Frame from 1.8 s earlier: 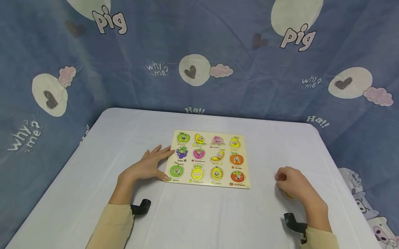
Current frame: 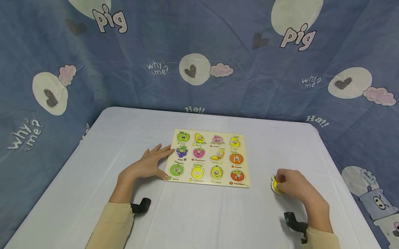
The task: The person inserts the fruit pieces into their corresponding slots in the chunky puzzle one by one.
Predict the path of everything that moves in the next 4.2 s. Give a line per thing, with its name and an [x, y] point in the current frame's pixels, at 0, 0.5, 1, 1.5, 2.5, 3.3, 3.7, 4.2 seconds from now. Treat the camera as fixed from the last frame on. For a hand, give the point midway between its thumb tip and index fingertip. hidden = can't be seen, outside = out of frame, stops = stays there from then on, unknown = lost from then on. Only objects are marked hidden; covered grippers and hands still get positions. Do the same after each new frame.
yellow pineapple puzzle piece: [277, 186] [265, 182] [252, 178] [240, 175] [224, 174] [207, 172] [199, 173] [196, 173]
right hand: [272, 185] [260, 180] [248, 176] [237, 173] [220, 172] [203, 170] [197, 171] [191, 171]

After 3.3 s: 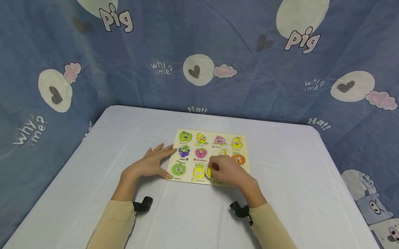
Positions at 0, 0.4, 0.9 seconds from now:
yellow pineapple puzzle piece: [211, 172] [203, 173] [199, 173]
right hand: [205, 171] [199, 171] [193, 170]

